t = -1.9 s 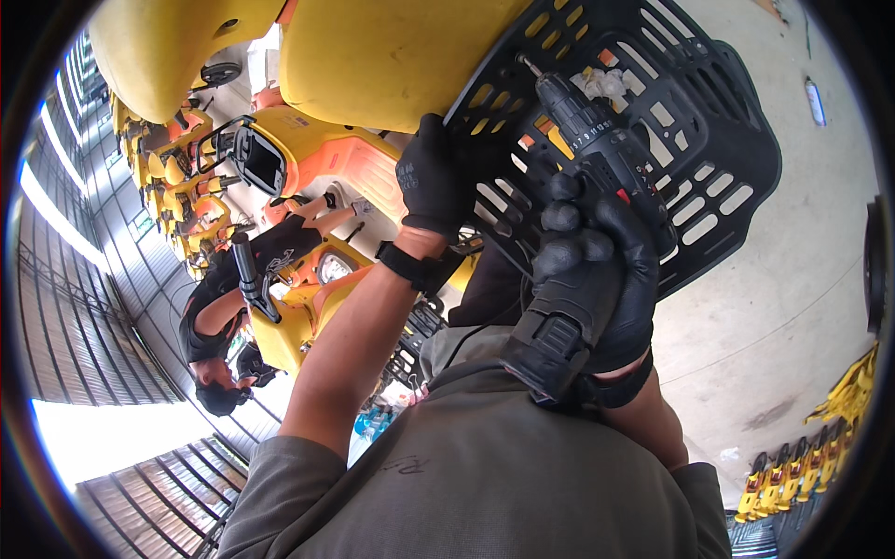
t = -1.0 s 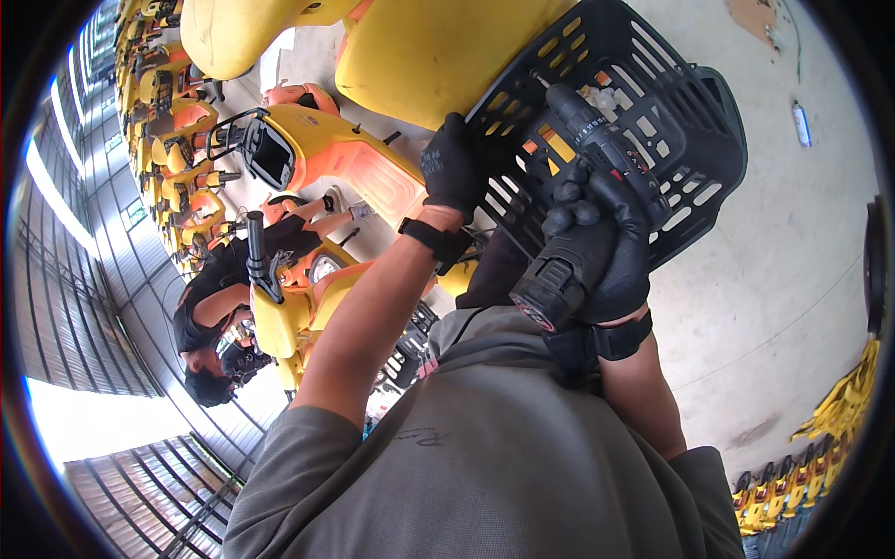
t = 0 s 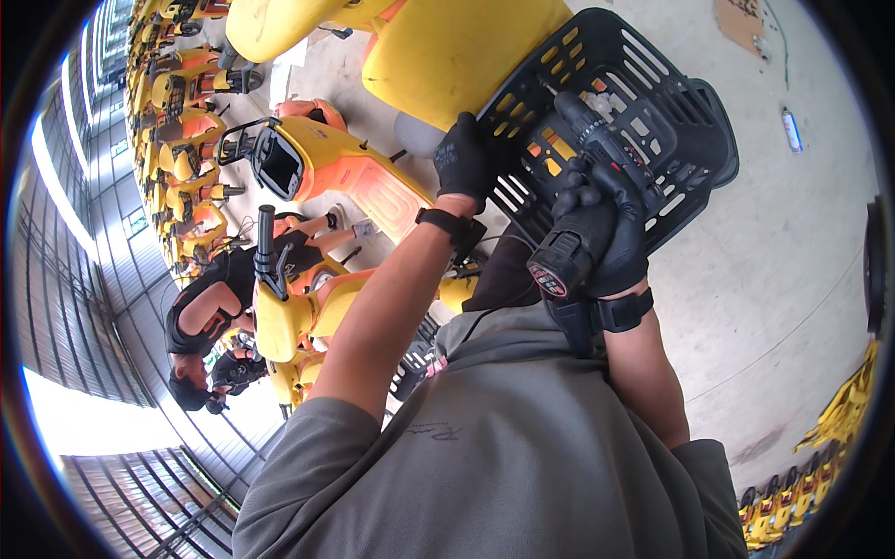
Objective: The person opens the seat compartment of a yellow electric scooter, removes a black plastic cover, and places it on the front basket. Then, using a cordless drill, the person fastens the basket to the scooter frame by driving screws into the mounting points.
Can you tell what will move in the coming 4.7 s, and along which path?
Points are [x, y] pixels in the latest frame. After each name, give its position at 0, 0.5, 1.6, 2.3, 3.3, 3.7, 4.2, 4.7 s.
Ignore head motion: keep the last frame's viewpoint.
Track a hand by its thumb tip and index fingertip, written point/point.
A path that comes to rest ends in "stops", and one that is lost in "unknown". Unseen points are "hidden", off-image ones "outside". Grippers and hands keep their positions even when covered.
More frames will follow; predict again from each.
black cordless drill: [598, 161] [633, 180] [765, 349] [774, 353] [594, 169] [591, 170] [588, 164] [588, 158]
left hand: [506, 137]/[478, 135] [503, 119]/[473, 98] [609, 71]/[597, 68] [664, 92]/[646, 91] [528, 135]/[493, 110] [525, 130]/[490, 109] [520, 127]/[491, 109] [509, 121]/[491, 107]
right hand: [604, 167]/[580, 163] [638, 191]/[612, 177] [762, 353]/[759, 329] [773, 347]/[770, 322] [579, 178]/[557, 171] [573, 177]/[552, 168] [564, 187]/[552, 173] [564, 192]/[561, 176]

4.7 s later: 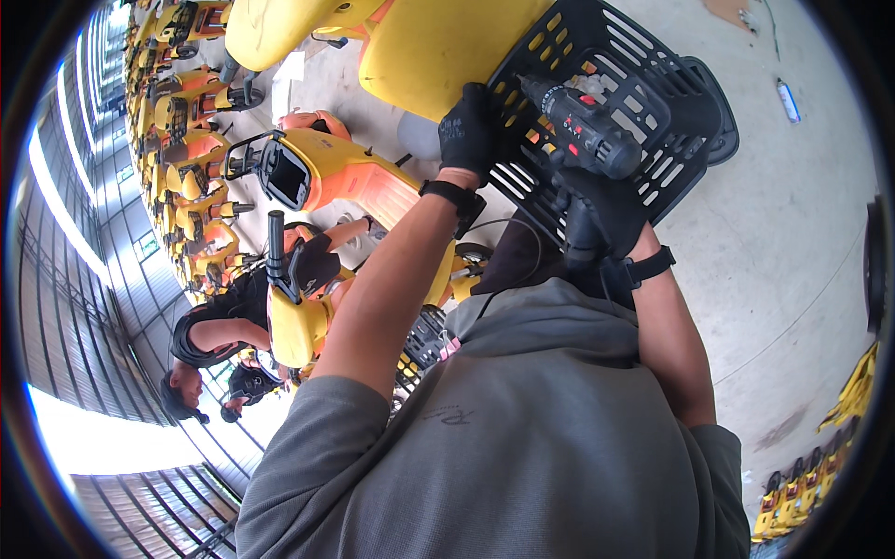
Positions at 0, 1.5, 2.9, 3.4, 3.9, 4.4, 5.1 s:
left hand: [506, 110]/[486, 98] [520, 116]/[489, 100] [520, 115]/[489, 98] [520, 114]/[490, 97] [511, 114]/[486, 96] [518, 116]/[488, 97] [522, 119]/[488, 96]

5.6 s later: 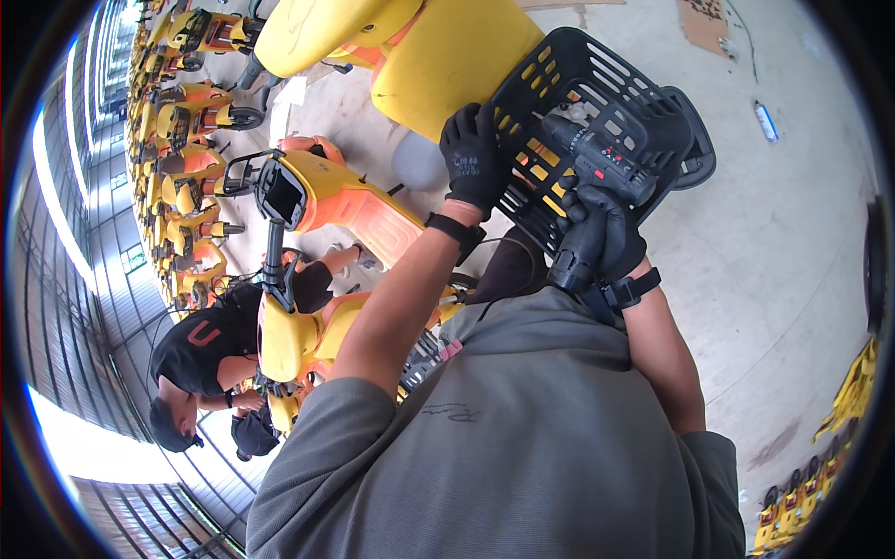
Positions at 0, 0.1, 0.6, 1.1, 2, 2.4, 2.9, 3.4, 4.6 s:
black cordless drill: [598, 168] [603, 170] [757, 251] [756, 335] [785, 269] [657, 145] [592, 160] stops
left hand: [499, 138]/[491, 103] [510, 139]/[501, 104] [565, 107]/[567, 98] [552, 101]/[551, 96] [484, 101]/[467, 91] [481, 134]/[466, 137] [486, 138]/[472, 141] [484, 143]/[472, 140] [480, 146]/[473, 147]
right hand: [582, 190]/[568, 180] [587, 191]/[572, 182] [749, 258]/[744, 231] [751, 328]/[746, 316] [784, 276]/[778, 249] [647, 159]/[632, 152] [581, 161]/[569, 168] [577, 168]/[561, 171] [575, 172]/[560, 165]

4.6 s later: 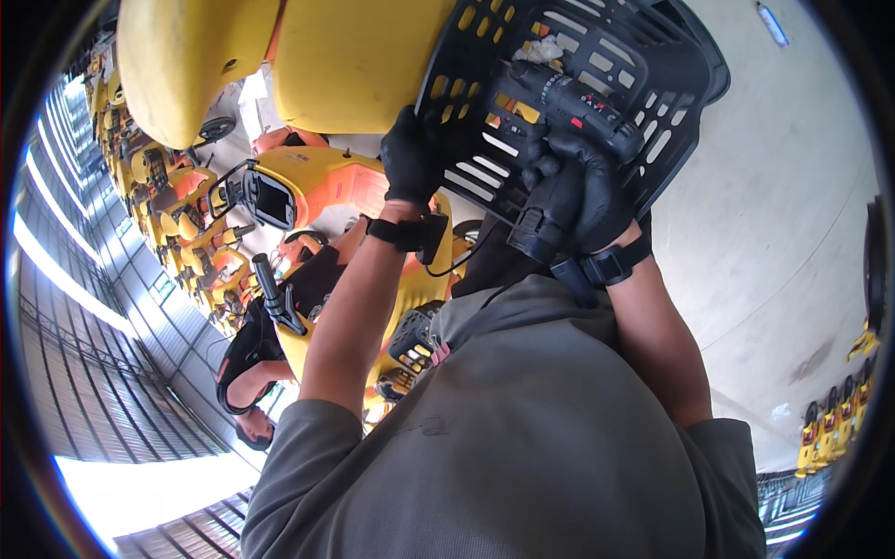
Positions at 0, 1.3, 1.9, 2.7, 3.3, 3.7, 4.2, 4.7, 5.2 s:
left hand: [438, 116]/[431, 118] [461, 117]/[437, 111] [455, 111]/[435, 111] [459, 110]/[437, 106] [456, 110]/[438, 106] [446, 104]/[439, 107] [447, 107]/[435, 110] [463, 112]/[438, 106] [457, 111]/[440, 107]
right hand: [556, 137]/[536, 130] [559, 138]/[549, 135] [560, 138]/[551, 135] [569, 135]/[558, 143] [560, 141]/[546, 135] [559, 141]/[542, 133] [558, 140]/[545, 144] [547, 153]/[536, 143] [573, 133]/[559, 136]

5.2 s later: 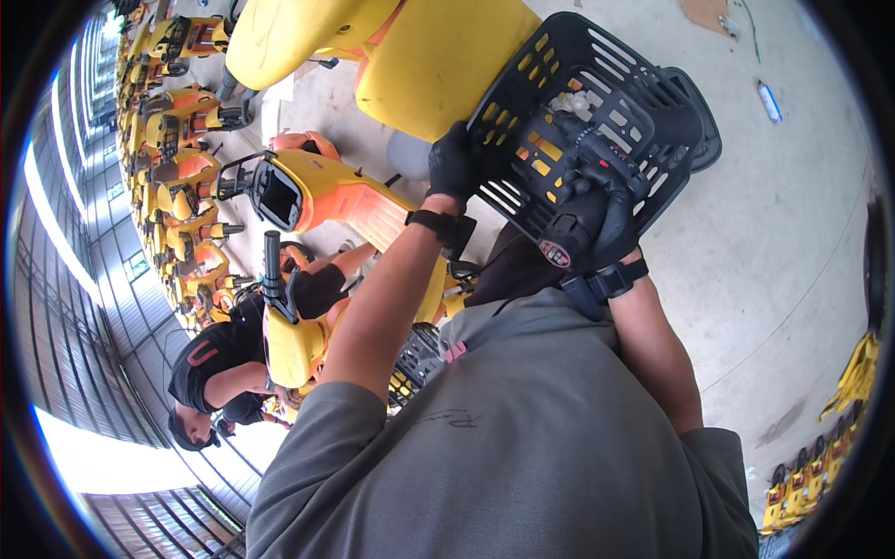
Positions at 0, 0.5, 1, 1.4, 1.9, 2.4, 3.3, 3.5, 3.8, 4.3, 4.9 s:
black cordless drill: [597, 164] [599, 168] [624, 164] [641, 179] [650, 179] [620, 171] [595, 177] stops
left hand: [494, 140]/[478, 134] [490, 137]/[478, 133] [542, 126]/[548, 115] [542, 108]/[545, 100] [544, 116]/[539, 112] [524, 118]/[525, 105] [506, 142]/[483, 91] stops
right hand: [592, 167]/[581, 168] [589, 167]/[577, 171] [602, 170]/[591, 173] [614, 193]/[600, 200] [626, 190]/[610, 187] [598, 177]/[582, 173] [577, 183]/[558, 173] [571, 188]/[556, 177] [571, 189]/[553, 175] [590, 175]/[566, 169] [588, 175]/[562, 169]

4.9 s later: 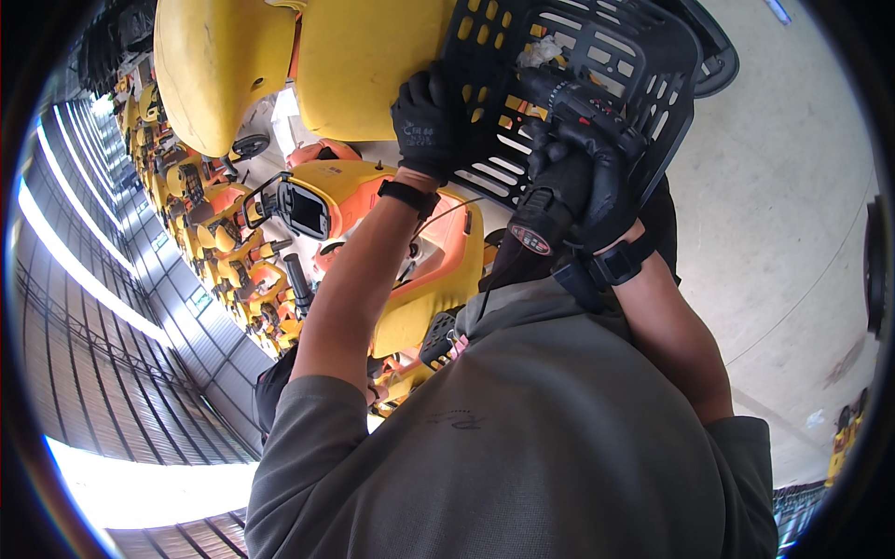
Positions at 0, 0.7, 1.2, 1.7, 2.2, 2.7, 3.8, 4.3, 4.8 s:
right hand: [570, 127]/[539, 126] [567, 135]/[542, 131] [567, 124]/[541, 128] [574, 118]/[537, 118] [576, 124]/[539, 123] [579, 123]/[541, 123] [550, 153]/[536, 143] [551, 161]/[546, 149] [552, 154]/[546, 151]

